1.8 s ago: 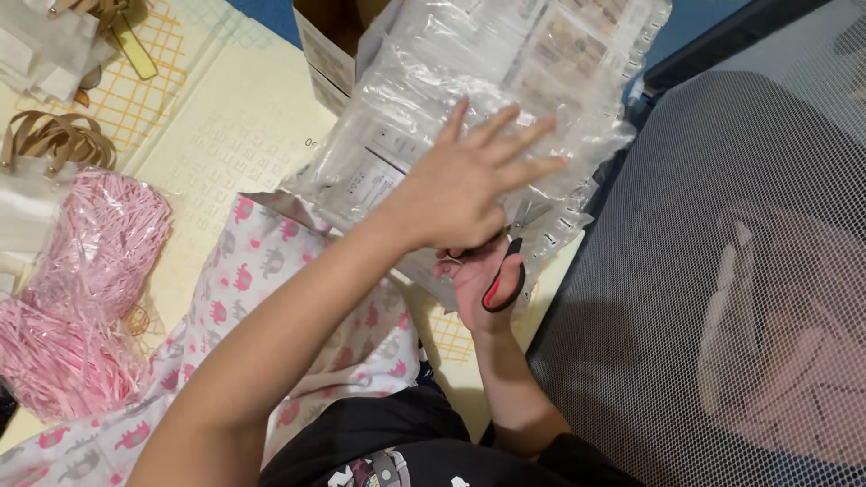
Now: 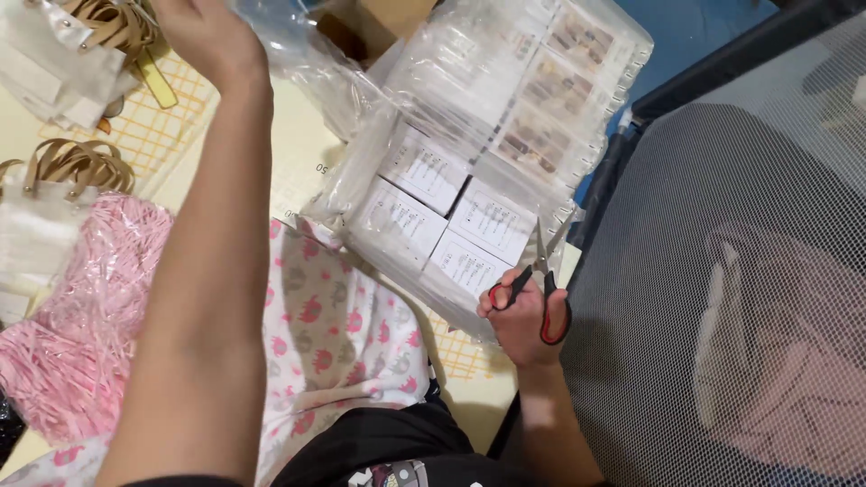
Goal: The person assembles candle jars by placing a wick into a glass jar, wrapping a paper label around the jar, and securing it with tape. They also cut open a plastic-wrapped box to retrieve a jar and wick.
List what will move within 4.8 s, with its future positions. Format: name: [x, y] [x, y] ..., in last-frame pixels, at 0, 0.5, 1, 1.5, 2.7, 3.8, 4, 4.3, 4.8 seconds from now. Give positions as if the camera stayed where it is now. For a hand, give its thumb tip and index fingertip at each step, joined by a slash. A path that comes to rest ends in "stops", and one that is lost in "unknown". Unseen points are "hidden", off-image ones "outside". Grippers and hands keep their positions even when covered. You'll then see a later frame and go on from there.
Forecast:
red and black scissors: [539, 275] [443, 274] [409, 279] [376, 273] [157, 280] [160, 264] stops
clear plastic wrap sheet: [309, 57] [333, 52] [351, 93] [314, 52] stops
small white printed product box: [396, 227] [396, 227] [396, 227] [396, 227] [396, 227] [415, 201] [376, 253] [225, 311] [202, 344]
left hand: outside/[202, 3] [322, 157]/[253, 103] [305, 138]/[314, 141] [300, 259]/[252, 202] [205, 262]/[183, 243] [333, 296]/[291, 234] [308, 357]/[236, 249] [147, 366]/[141, 320] [111, 407]/[125, 375]
right hand: [570, 295]/[504, 281] [432, 314]/[417, 285] [391, 300]/[404, 280] [330, 309]/[366, 287] [325, 270]/[325, 266] [391, 267]/[417, 188] [364, 320]/[349, 224] [216, 348]/[199, 282] [184, 361]/[168, 316]

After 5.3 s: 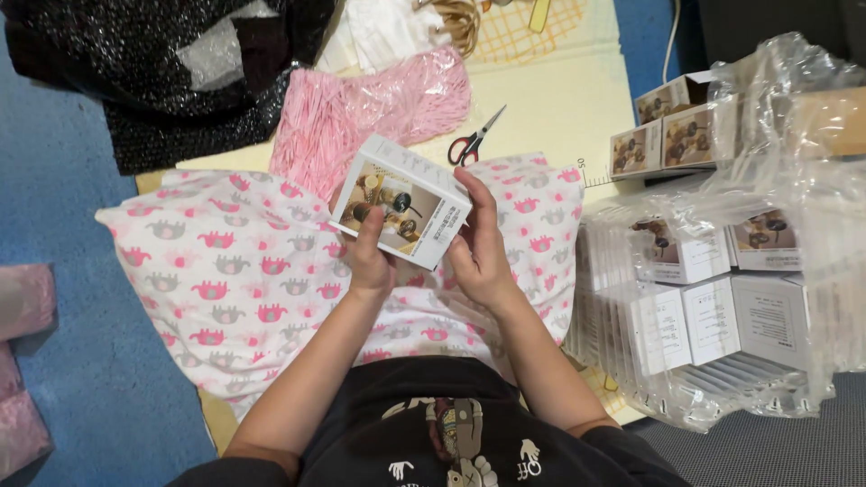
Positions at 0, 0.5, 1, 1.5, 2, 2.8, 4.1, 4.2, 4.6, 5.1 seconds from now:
small white printed product box: [401, 202] [399, 206] [389, 196] [397, 203] [397, 204] [407, 205] [426, 216] [418, 212] [414, 214] [441, 224]
left hand: [376, 211]/[366, 189] [374, 215]/[341, 189] [367, 209]/[356, 191] [367, 221]/[338, 190] [364, 221]/[334, 189] [374, 218]/[376, 193] [392, 229]/[368, 194] [381, 222]/[381, 192] [363, 202]/[396, 182] [416, 228]/[382, 175]
right hand: [457, 240]/[466, 173] [459, 240]/[456, 179] [446, 228]/[458, 170] [442, 251]/[465, 176] [450, 257]/[463, 182] [462, 247]/[471, 188] [481, 259]/[474, 202] [472, 258]/[478, 207] [436, 286]/[472, 205] [470, 278]/[494, 203]

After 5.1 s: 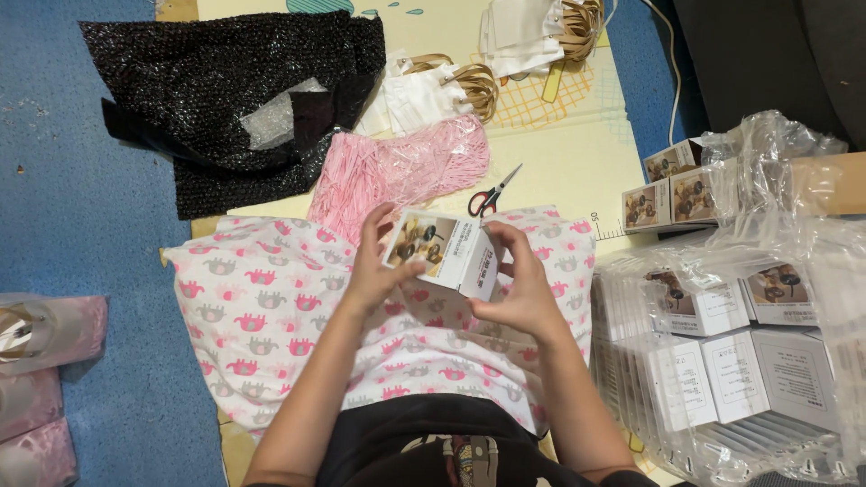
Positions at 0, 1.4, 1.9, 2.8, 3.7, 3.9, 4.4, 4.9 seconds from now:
small white printed product box: [441, 253] [455, 289] [456, 288] [455, 285] [452, 282] [450, 276] stops
left hand: [417, 255]/[387, 209] [462, 322]/[438, 258] [466, 315]/[443, 258] [464, 317]/[441, 256] [461, 313]/[438, 251] [452, 309]/[429, 245] [440, 308]/[414, 239] [445, 309]/[416, 235]
right hand: [468, 300]/[487, 231] [473, 302]/[476, 244] [476, 291]/[481, 248] [478, 280]/[488, 244] [478, 276]/[481, 243] [508, 260]/[503, 234] [526, 256]/[523, 244] [490, 289]/[481, 275]

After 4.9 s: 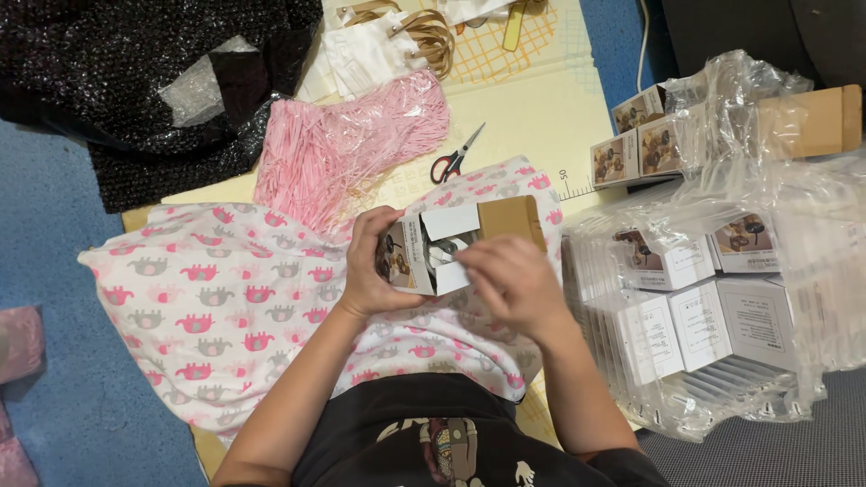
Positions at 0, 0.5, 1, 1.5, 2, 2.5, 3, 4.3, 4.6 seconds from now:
small white printed product box: [433, 249] [432, 262] [436, 266] [432, 265] [429, 264] [430, 264] [466, 159] [606, 176] [611, 171]
clear glass jar: [441, 253] [448, 266] [454, 269] [450, 269] [449, 263] [451, 259] [559, 201] [609, 186] [585, 193]
clear round lid with dark stopper: [448, 253] [456, 266] [461, 269] [455, 269] [457, 262] [459, 258] [596, 215] [626, 199] [604, 202]
left hand: [431, 289]/[397, 213] [426, 292]/[411, 221] [425, 299]/[420, 231] [429, 297]/[416, 231] [429, 297]/[413, 230] [421, 295]/[415, 228] [451, 208]/[428, 134] [564, 202]/[574, 145] [546, 180]/[557, 119]
right hand: [477, 268]/[467, 254] [455, 298]/[466, 247] [448, 292]/[468, 269] [447, 290]/[457, 262] [447, 299]/[465, 233] [437, 289]/[461, 243] [558, 232]/[607, 207] [589, 217]/[639, 186] [571, 226]/[614, 191]

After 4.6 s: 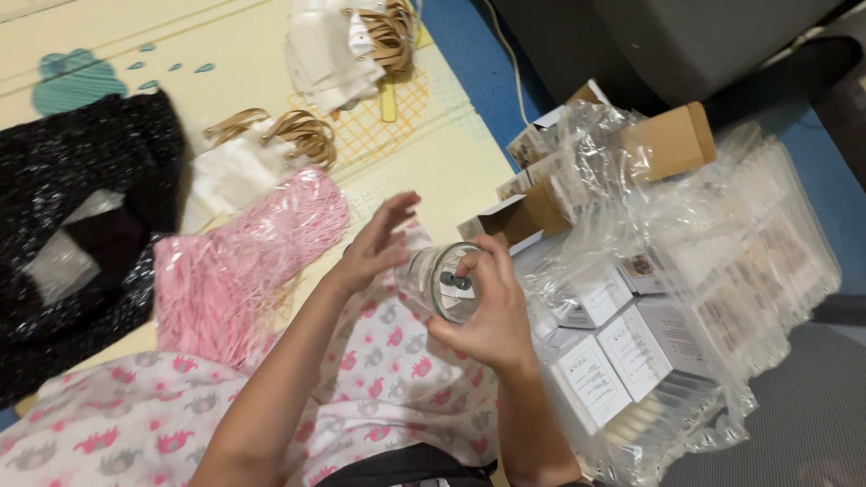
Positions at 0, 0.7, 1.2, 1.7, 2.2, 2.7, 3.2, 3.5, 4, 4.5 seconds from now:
clear glass jar: [440, 280] [317, 374] [302, 427] [301, 430] [274, 445] [223, 482] [230, 471] outside outside [279, 372]
clear round lid with dark stopper: [460, 283] [316, 370] [299, 425] [299, 432] [267, 446] outside [221, 476] outside outside [283, 372]
white cloth with pink and grey elephants: [304, 399] [298, 404] [280, 410] outside [274, 446] [292, 436] [273, 430] [284, 421] [311, 390] [311, 390]
left hand: [414, 264]/[412, 198] [351, 402]/[282, 341] [334, 454]/[260, 402] [325, 455]/[265, 392] [184, 460]/[164, 447] outside outside outside outside/[210, 475] [311, 390]/[259, 333]
right hand: [438, 315]/[464, 272] [465, 357]/[489, 330] [470, 383]/[495, 347] outside/[281, 400] [278, 483]/[242, 433] outside outside/[187, 471] outside outside [274, 415]/[250, 350]

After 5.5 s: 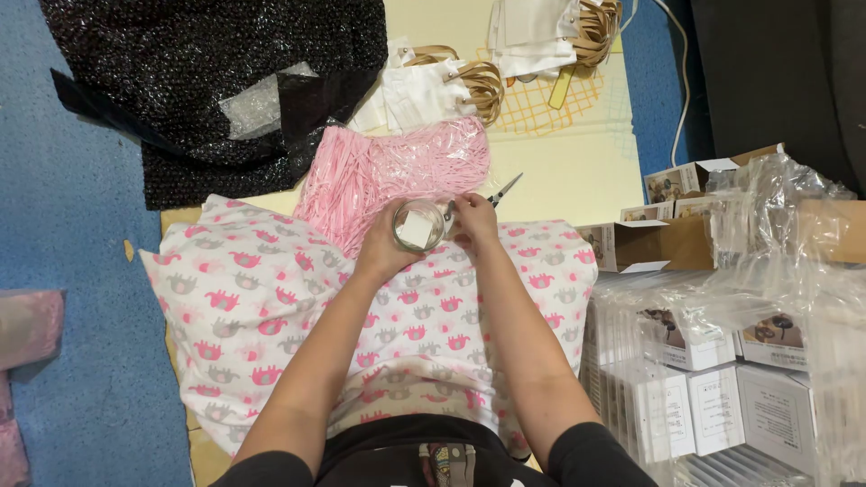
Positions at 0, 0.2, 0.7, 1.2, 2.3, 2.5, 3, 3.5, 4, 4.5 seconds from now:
clear glass jar: [417, 227] [416, 230] [418, 246] stops
clear round lid with dark stopper: [453, 216] [456, 221] [479, 264] [505, 352] [491, 372] [493, 371] [491, 369] [484, 356] [480, 362] [481, 356]
left hand: [425, 259]/[400, 200] [427, 267]/[401, 197] [450, 285]/[445, 253] [460, 370]/[485, 370] [470, 395]/[501, 388] [474, 395]/[508, 384] [482, 401]/[514, 387] [469, 392]/[484, 378] [468, 386]/[488, 373] [469, 360]/[461, 358]
right hand: [459, 198]/[455, 200] [463, 204]/[465, 202] [503, 269]/[505, 249] [521, 364]/[545, 353] [501, 379]/[513, 377] [503, 377]/[512, 380] [497, 374]/[505, 376] [501, 365]/[509, 366] [493, 365]/[506, 363] [489, 359]/[502, 358]

